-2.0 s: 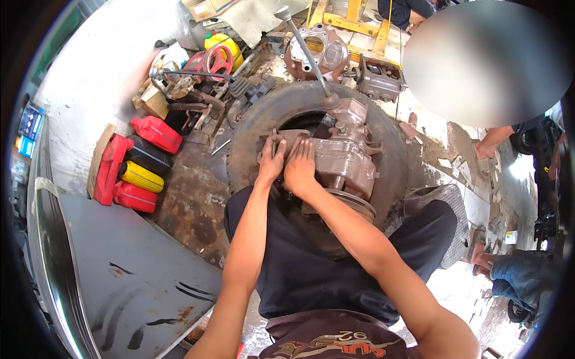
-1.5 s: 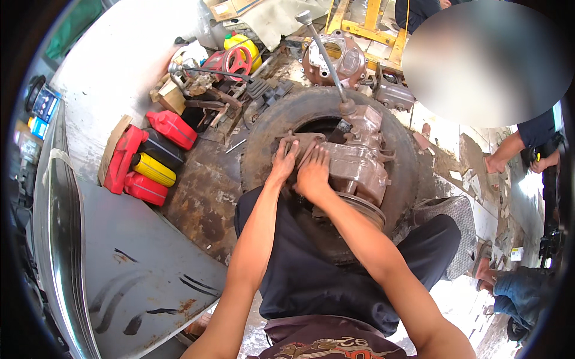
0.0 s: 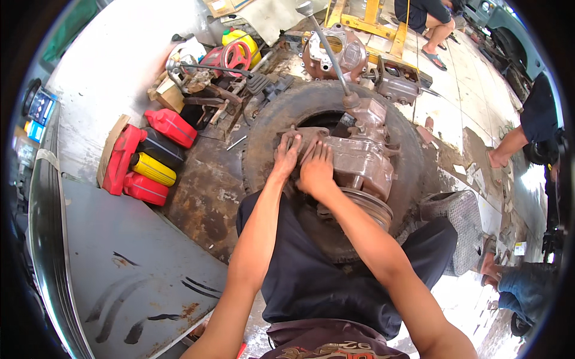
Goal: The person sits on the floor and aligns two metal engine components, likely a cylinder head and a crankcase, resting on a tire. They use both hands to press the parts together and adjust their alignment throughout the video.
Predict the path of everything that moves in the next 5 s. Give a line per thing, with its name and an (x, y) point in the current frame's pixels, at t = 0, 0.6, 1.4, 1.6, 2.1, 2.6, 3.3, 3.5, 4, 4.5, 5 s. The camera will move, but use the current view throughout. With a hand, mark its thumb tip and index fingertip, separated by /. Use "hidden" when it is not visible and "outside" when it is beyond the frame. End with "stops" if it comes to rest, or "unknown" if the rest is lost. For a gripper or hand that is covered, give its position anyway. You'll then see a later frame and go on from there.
steel socket wrench: hidden hidden hidden (304, 141) (304, 144) (326, 129) (359, 130) (367, 127) (356, 137) stops
left hand: (297, 136)/(297, 134) (302, 137)/(300, 134) (302, 143)/(299, 138) (316, 144)/(308, 139) (309, 153)/(308, 139) (304, 151)/(306, 135) (312, 159)/(315, 146) (313, 155)/(317, 145) (327, 149)/(321, 131) (327, 151)/(318, 134) (326, 158)/(319, 135)
right hand: (300, 179)/(316, 144) (305, 175)/(317, 139) (304, 179)/(316, 139) (314, 167)/(314, 148) (302, 153)/(311, 150) (323, 144)/(329, 139) (361, 147)/(367, 132) (367, 147)/(363, 132) (357, 156)/(353, 140) stops

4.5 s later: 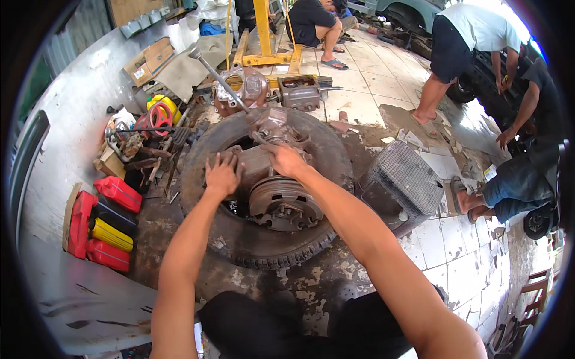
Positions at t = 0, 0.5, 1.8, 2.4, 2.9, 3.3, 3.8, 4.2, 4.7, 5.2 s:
left hand: (244, 165)/(234, 155) (247, 172)/(236, 157) (228, 160)/(223, 152) (226, 151)/(214, 158) (231, 169)/(219, 166) (228, 167)/(215, 158) (228, 162)/(206, 154) (226, 168)/(203, 163) (229, 166)/(209, 161) (227, 163)/(208, 155)

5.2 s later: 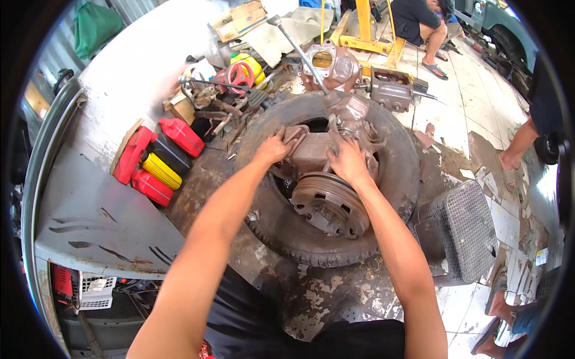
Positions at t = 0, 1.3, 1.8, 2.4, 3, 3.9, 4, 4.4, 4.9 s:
left hand: (295, 139)/(280, 125) (297, 147)/(294, 132) (287, 150)/(283, 136) (289, 154)/(285, 137) (294, 150)/(280, 132) (296, 143)/(284, 133) (295, 141)/(279, 133) (310, 139)/(285, 132) (297, 140)/(286, 131)

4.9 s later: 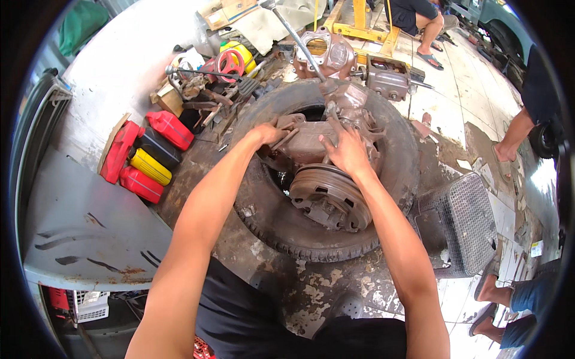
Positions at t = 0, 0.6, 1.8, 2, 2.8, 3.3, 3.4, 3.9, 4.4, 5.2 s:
left hand: (292, 130)/(279, 120) (294, 132)/(280, 116) (291, 129)/(282, 120) (289, 131)/(280, 120) (294, 127)/(280, 122) (285, 133)/(281, 126) (290, 131)/(281, 124) (283, 133)/(275, 124) (291, 134)/(281, 119) (280, 136)/(275, 121)

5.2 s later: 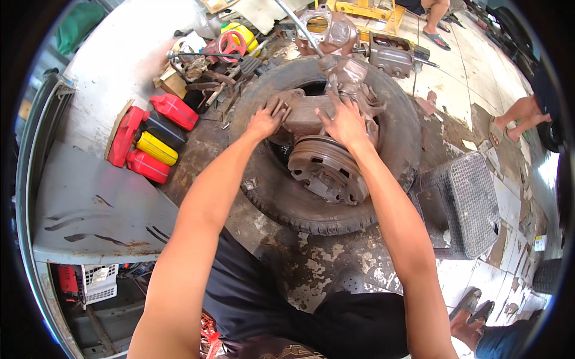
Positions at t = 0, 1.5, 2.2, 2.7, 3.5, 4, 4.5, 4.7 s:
left hand: (281, 111)/(277, 97) (294, 109)/(286, 100) (293, 114)/(285, 102) (294, 108)/(284, 98) (297, 111)/(287, 100) (293, 102)/(284, 94) (294, 113)/(286, 100) (292, 110)/(283, 97)
right hand: (317, 113)/(332, 93) (318, 119)/(338, 95) (320, 123)/(338, 95) (318, 123)/(338, 96) (323, 121)/(343, 95) (318, 122)/(337, 95) stops

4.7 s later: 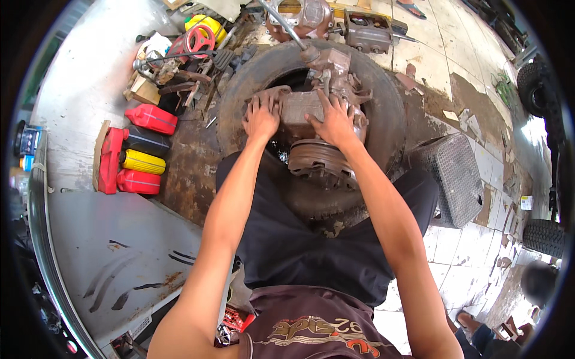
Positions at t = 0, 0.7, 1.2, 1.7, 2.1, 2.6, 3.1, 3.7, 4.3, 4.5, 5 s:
left hand: (277, 106)/(265, 93) (277, 109)/(265, 100) (278, 111)/(267, 97) (277, 104)/(258, 89) (283, 109)/(255, 98) (281, 105)/(251, 91) (286, 105)/(254, 93) (286, 104)/(257, 93) (283, 105)/(255, 95) (276, 102)/(250, 91) (278, 110)/(252, 105)

